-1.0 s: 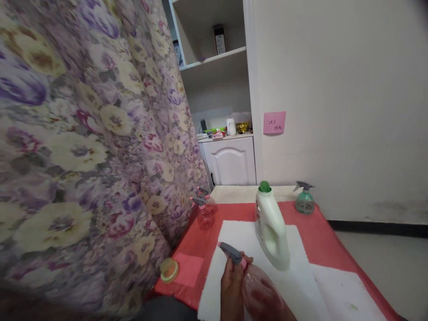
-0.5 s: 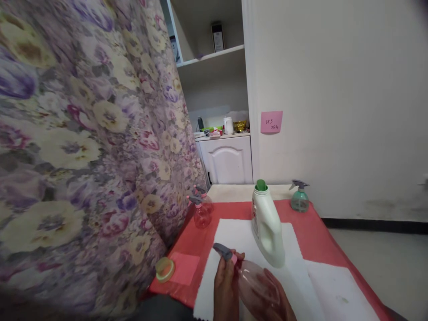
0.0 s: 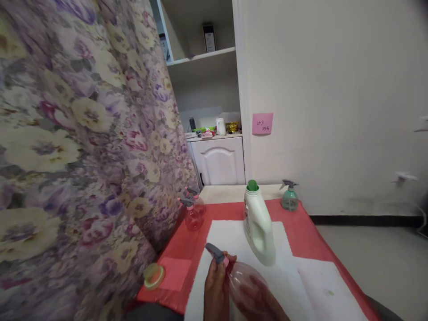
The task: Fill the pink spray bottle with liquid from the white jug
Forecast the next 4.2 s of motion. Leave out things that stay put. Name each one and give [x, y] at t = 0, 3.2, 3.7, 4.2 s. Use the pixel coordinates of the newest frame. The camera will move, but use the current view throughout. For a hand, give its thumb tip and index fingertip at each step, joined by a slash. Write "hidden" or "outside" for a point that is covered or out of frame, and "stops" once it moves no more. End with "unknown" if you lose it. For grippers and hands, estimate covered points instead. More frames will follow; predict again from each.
clear pink spray bottle body: [248, 290] hidden hidden [242, 261]
grey and pink spray head with tube: [217, 254] [206, 246] stops
white jug with green spout: [259, 225] [255, 222] [270, 233] [296, 261]
right hand: [264, 296]/[250, 277] [260, 222]/[263, 236] [281, 223]/[291, 243] [302, 251]/[310, 260]

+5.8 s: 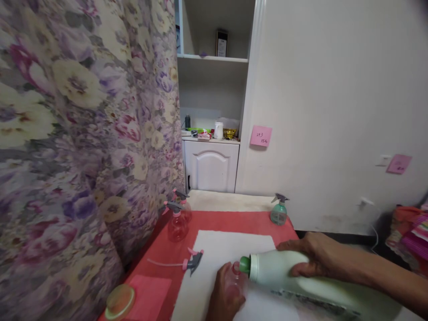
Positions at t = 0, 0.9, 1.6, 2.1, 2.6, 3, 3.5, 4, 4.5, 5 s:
right hand: [295, 275]/[282, 259] [292, 272]/[282, 261] [292, 272]/[280, 258] [293, 273]/[281, 257] [291, 272]/[276, 252] [290, 272]/[274, 249] [290, 271]/[275, 248] [290, 271]/[276, 251] stops

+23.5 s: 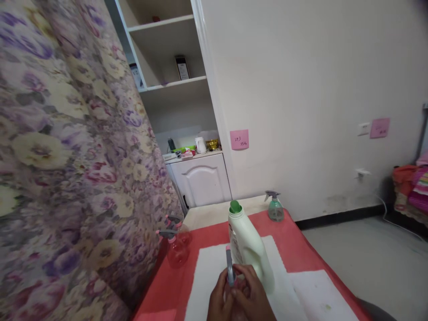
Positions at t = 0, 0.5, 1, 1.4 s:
left hand: [235, 285]/[234, 268] [220, 275]/[226, 263] [230, 265]/[230, 276] [234, 265]/[231, 275]
right hand: [238, 291]/[232, 268] [236, 286]/[227, 273] [236, 286]/[228, 274] [237, 285]/[230, 277]

